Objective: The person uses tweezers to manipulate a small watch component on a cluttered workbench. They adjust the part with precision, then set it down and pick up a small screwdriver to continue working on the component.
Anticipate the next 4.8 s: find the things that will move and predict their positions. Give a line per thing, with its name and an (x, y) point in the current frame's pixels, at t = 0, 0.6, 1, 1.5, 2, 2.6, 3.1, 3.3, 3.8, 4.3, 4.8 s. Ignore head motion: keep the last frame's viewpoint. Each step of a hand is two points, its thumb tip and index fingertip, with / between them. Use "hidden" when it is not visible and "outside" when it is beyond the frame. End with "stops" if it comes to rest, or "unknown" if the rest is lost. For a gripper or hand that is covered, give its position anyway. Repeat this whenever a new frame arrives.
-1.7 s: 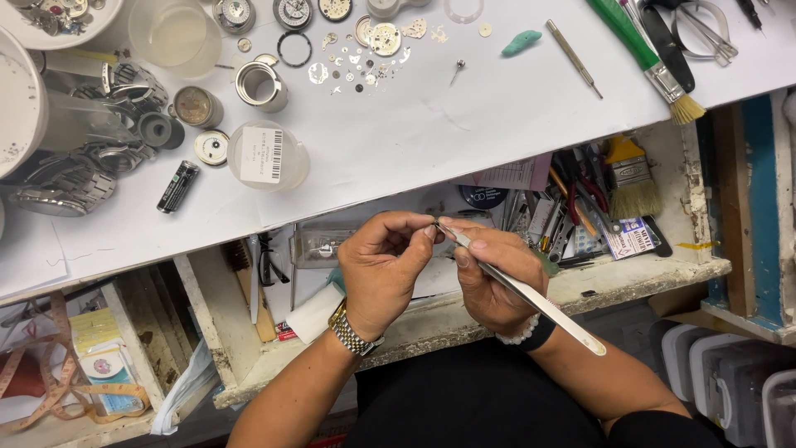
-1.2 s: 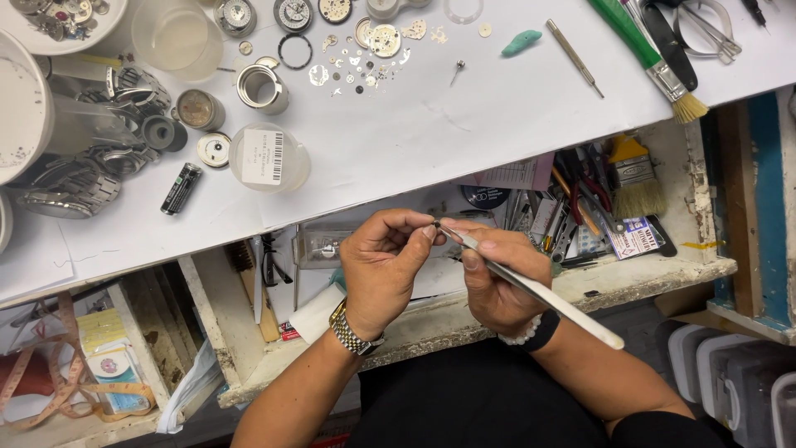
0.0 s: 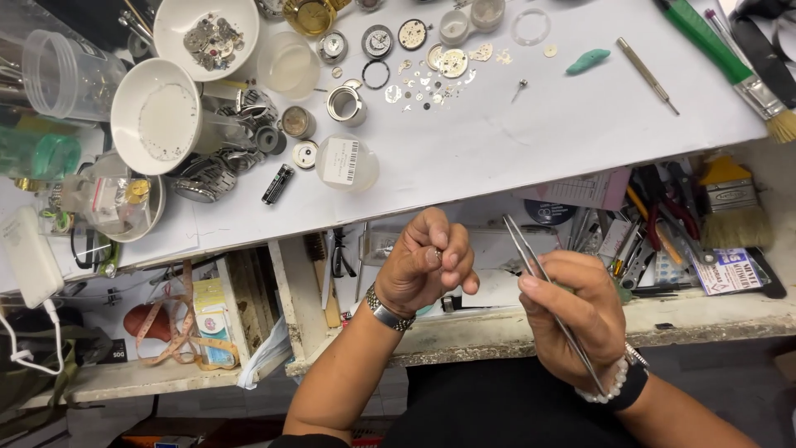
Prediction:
steel tweezers: (555, 305) (547, 277) (495, 243) (493, 237) (492, 235) (499, 237) (498, 237) (494, 240) (540, 266) (594, 317) (598, 289)
small round watch component: (439, 254) (478, 228) (475, 233) (477, 231) (482, 230) (488, 234) (483, 232) stops
left hand: (438, 256)/(440, 247) (474, 235)/(476, 217) (475, 239)/(473, 219) (478, 241)/(476, 218) (482, 238)/(480, 218) (486, 238)/(489, 223) (484, 242)/(483, 221) (481, 240)/(481, 223) (475, 240)/(469, 229) (481, 239)/(477, 225) (478, 241)/(476, 227)
right hand: (530, 292)/(530, 282) (537, 286)/(548, 248) (509, 250)/(497, 239) (510, 244)/(494, 234) (508, 244)/(491, 229) (518, 243)/(497, 230) (519, 246)/(496, 231) (516, 247)/(495, 235) (546, 278)/(555, 243) (559, 293)/(567, 250) (552, 271)/(543, 246)

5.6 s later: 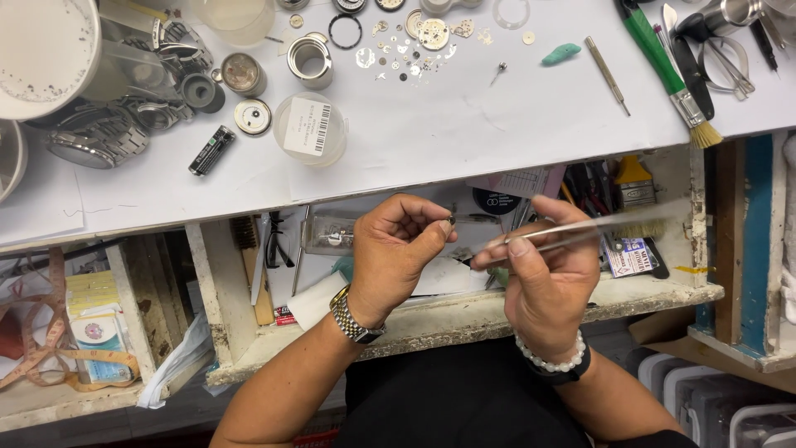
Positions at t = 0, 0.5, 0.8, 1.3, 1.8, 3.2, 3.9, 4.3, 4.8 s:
steel tweezers: (575, 231) (572, 247) (555, 237) (579, 263) (568, 264) (542, 283) (540, 282) (544, 277) (549, 281)
right hand: (516, 240)/(538, 207) (527, 232)/(542, 204) (511, 235)/(516, 212) (521, 244)/(524, 232) (506, 238)/(524, 230) (476, 241)/(495, 246) (474, 238)/(492, 247) (475, 237)/(493, 244) (480, 238)/(496, 243)

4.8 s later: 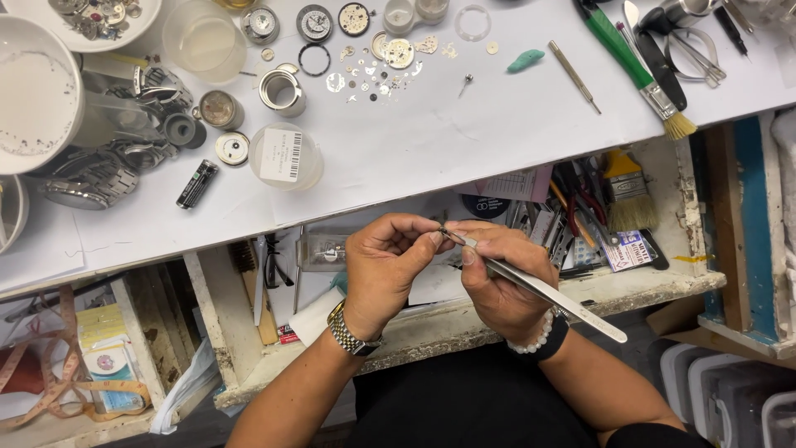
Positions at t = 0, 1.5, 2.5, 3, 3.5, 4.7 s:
steel tweezers: (534, 285) (526, 288) (524, 287) (524, 292) (523, 294) (518, 296)

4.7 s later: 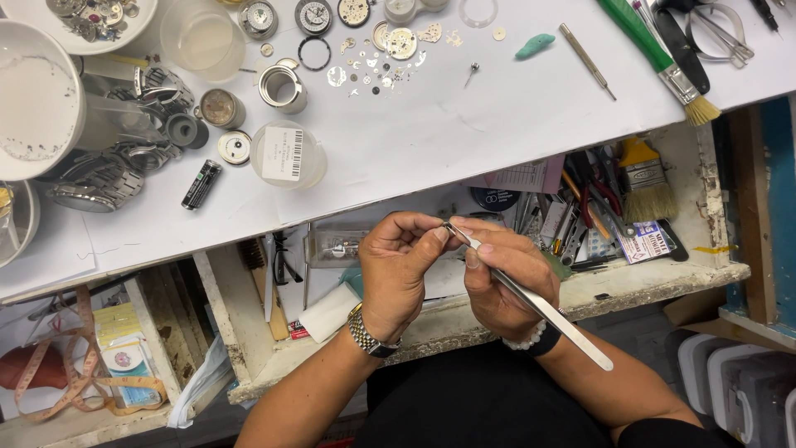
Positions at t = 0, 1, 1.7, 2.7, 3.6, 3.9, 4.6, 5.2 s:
steel tweezers: (529, 295) (526, 296) (544, 281) (539, 266) (478, 236) (480, 245) (486, 241) (476, 241)
small round watch component: (445, 224) (443, 227) (448, 226) (453, 242) (457, 233) (458, 239) (451, 234) (451, 236)
left hand: (446, 228)/(437, 220) (448, 230)/(438, 221) (451, 231)/(447, 210) (448, 246)/(441, 239) (442, 231)/(447, 224) (452, 241)/(453, 222) (444, 234)/(450, 221) (446, 236)/(453, 225)
right hand: (471, 253)/(481, 254) (467, 255)/(478, 257) (491, 250)/(502, 245) (551, 262)/(549, 252) (489, 244)/(482, 235) (492, 250)/(483, 243) (495, 247)/(492, 235) (489, 244)/(483, 236)

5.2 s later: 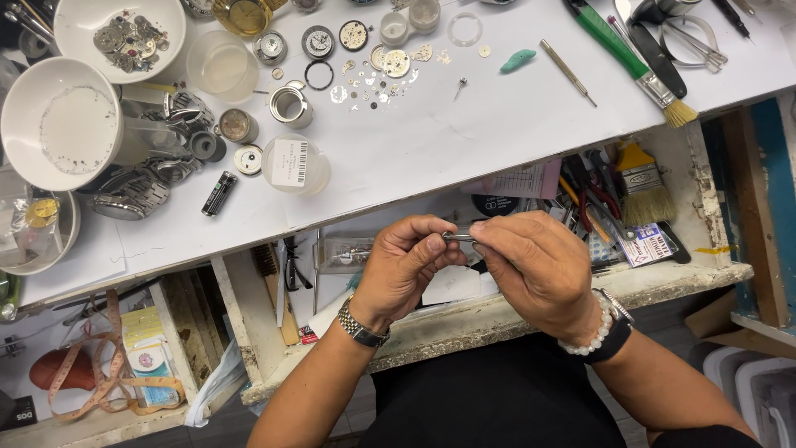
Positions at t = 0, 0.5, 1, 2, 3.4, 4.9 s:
steel tweezers: (466, 238) (465, 244) (469, 236) (474, 242) (481, 194) (429, 303)
small round watch component: (445, 235) (445, 236) (443, 234) (444, 234) (441, 143) (441, 143)
left hand: (442, 238)/(450, 228) (447, 240)/(441, 223) (440, 238)/(445, 223) (443, 239)/(441, 224) (477, 277)/(465, 240) (462, 263)/(461, 256)
right hand: (479, 240)/(472, 233) (472, 249)/(467, 237) (478, 240)/(472, 229) (474, 243)/(473, 231) (507, 214)/(497, 190) (541, 78)/(540, 69)

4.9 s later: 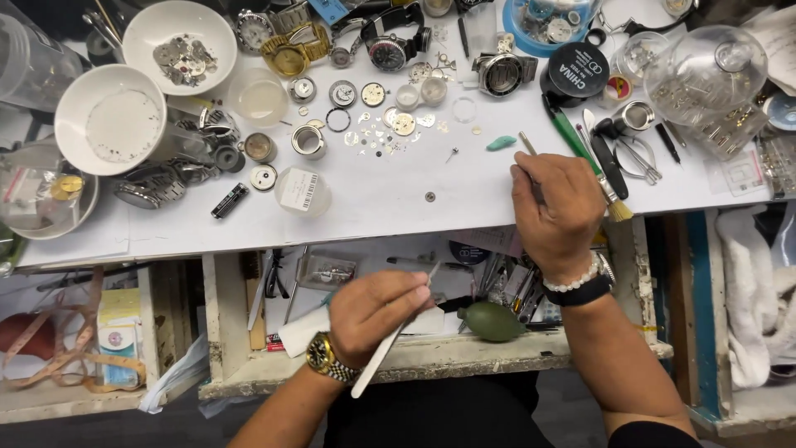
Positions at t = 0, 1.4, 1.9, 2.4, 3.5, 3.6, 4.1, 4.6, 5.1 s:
steel tweezers: (394, 331) (410, 209) (417, 202) (339, 213) (411, 209) (410, 206) (401, 205) stops
small metal screwdriver: (535, 158) (528, 150) (527, 151) (527, 153) (540, 141) (557, 125) (438, 77) (426, 83) (425, 84)
left hand: (429, 302)/(428, 296) (407, 236)/(416, 231) (416, 225)/(423, 221) (382, 203)/(367, 196) (406, 240)/(415, 231) (405, 238)/(414, 229) (399, 235)/(405, 229) stops
right hand: (517, 164)/(517, 158) (521, 166)/(524, 158) (525, 165)/(528, 157) (526, 165)/(526, 159) (547, 148)/(548, 116) (552, 139)/(563, 105) (438, 78)/(430, 62) (425, 82)/(417, 66) (424, 84)/(416, 69)

